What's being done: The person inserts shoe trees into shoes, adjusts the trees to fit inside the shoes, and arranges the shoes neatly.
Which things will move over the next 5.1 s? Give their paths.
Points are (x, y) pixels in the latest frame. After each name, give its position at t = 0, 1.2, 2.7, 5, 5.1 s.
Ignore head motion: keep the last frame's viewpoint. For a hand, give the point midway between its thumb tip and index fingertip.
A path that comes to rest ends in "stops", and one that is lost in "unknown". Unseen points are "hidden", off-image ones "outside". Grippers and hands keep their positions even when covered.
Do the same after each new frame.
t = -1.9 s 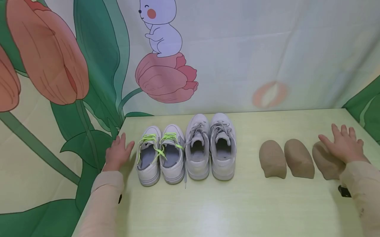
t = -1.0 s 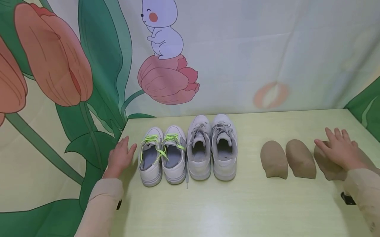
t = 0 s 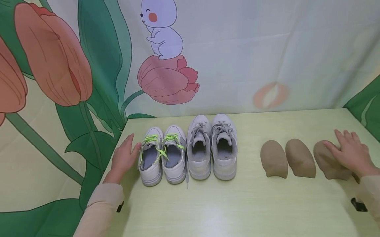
brown cardboard shoe tree: (361, 162) (361, 162) (361, 162) (362, 155) (362, 154)
left hand: (139, 136) (153, 135) (168, 137) (186, 136) (187, 136)
right hand: (310, 133) (327, 140) (342, 147) (341, 151) (340, 150)

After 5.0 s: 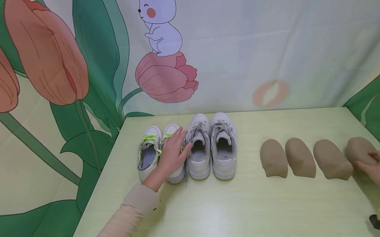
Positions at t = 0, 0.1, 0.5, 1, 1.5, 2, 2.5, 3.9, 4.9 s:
brown cardboard shoe tree: (363, 155) (363, 154) (360, 151) (354, 146) (344, 142) (333, 138) (326, 137) (305, 135) (288, 139)
right hand: (341, 151) (340, 150) (339, 147) (331, 142) (322, 139) (313, 137) (307, 136) (289, 136) (274, 139)

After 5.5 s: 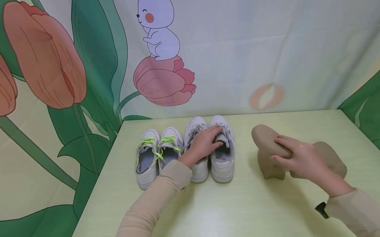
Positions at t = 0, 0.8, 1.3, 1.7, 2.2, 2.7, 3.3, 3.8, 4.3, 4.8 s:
brown cardboard shoe tree: (271, 144) (257, 149) (247, 152) (242, 154) (238, 155) (232, 155) (228, 156) (229, 155) stops
right hand: (260, 144) (248, 149) (238, 151) (234, 152) (231, 154) (226, 153) (221, 152) (221, 150) stops

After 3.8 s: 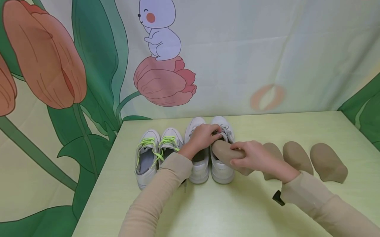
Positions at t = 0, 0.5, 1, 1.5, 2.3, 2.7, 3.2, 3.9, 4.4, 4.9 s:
right hand: (222, 151) (221, 150) (222, 149) (220, 149) (225, 147) (224, 150) (222, 151) (217, 149) (214, 146) (213, 148)

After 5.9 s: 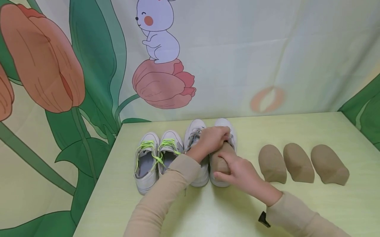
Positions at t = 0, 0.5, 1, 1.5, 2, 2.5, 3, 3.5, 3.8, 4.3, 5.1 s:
left hand: (219, 135) (221, 137) (219, 138) (219, 138) (219, 135) (219, 135) (219, 136) (220, 137) (220, 136) (210, 137) (209, 138)
right hand: (209, 159) (209, 162) (210, 162) (209, 161) (207, 157) (207, 158) (207, 159) (207, 159) (208, 156) (211, 156) (210, 151)

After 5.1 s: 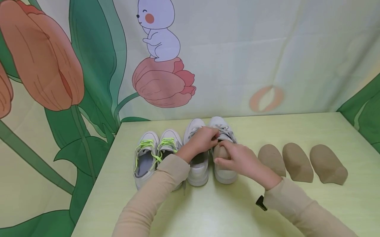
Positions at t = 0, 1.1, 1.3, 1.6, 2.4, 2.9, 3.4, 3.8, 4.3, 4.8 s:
brown cardboard shoe tree: (223, 154) (223, 153) (223, 153) (223, 152) (221, 151) (220, 150) (221, 147) stops
right hand: (210, 150) (212, 147) (212, 146) (212, 146) (210, 145) (210, 144) (212, 143) stops

